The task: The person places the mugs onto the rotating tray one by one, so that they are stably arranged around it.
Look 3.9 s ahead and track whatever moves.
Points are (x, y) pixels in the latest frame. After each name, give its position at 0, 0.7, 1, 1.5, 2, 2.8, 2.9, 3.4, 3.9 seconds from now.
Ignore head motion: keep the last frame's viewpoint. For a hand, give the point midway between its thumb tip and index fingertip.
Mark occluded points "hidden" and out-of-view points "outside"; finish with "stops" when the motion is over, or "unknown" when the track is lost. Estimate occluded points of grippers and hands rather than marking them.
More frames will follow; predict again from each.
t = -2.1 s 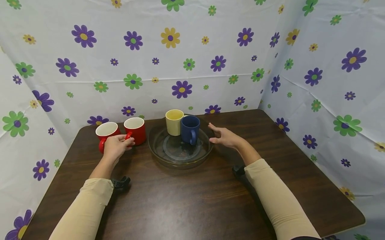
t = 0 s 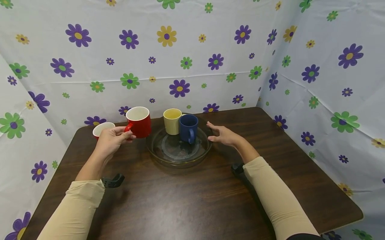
red mug with white inside: (139, 122) (144, 124) (145, 124) (149, 126) (153, 128) (158, 129) (159, 130) (163, 130) (167, 131)
left hand: (130, 131) (133, 133) (134, 134) (136, 136) (139, 138) (144, 139) (144, 139) (147, 140) (153, 140)

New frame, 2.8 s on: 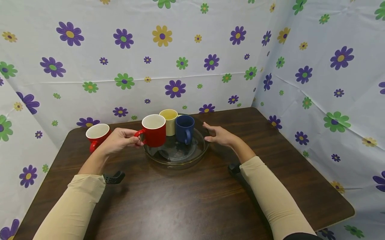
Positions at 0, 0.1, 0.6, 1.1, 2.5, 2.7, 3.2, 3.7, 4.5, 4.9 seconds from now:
red mug with white inside: (154, 130) (155, 131) (159, 131) (163, 132) (173, 140) (173, 141) (172, 140) (174, 141) stops
left hand: (139, 140) (140, 141) (143, 141) (148, 141) (158, 145) (158, 144) (155, 145) (158, 148) stops

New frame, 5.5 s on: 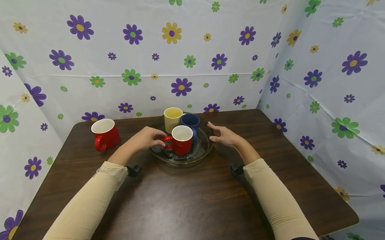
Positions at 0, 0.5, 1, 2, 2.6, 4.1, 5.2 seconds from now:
yellow mug: (173, 119) (173, 119) (173, 119) (173, 119) (173, 119) (163, 124) (161, 126)
dark blue mug: (191, 125) (191, 125) (191, 125) (191, 125) (191, 125) (183, 120) (181, 120)
left hand: (165, 143) (135, 128) (99, 135) (96, 145) (96, 145) (96, 146) (97, 148)

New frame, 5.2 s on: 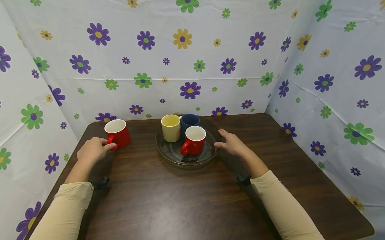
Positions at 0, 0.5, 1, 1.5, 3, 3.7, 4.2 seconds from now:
yellow mug: (171, 128) (169, 130) (169, 131) (168, 131) (167, 138) stops
dark blue mug: (189, 123) (187, 123) (186, 124) (186, 124) (182, 126) stops

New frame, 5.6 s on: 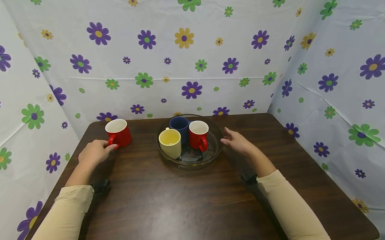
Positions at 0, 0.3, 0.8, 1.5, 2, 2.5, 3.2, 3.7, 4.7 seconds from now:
red mug with white inside: (119, 133) (119, 133) (119, 133) (118, 133) (119, 134) (119, 133) (124, 131) (127, 131) (134, 132)
left hand: (111, 150) (112, 149) (114, 142) (115, 145) (116, 147) (114, 147) (114, 147) (115, 147) (118, 149)

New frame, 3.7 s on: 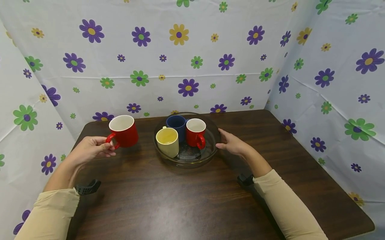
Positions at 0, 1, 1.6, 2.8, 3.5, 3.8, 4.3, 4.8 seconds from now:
red mug with white inside: (123, 131) (130, 131) (137, 133) (153, 136) (165, 137) (169, 136) (178, 136) (187, 140)
left hand: (111, 147) (114, 149) (118, 150) (132, 153) (143, 151) (147, 151) (158, 149) (168, 152)

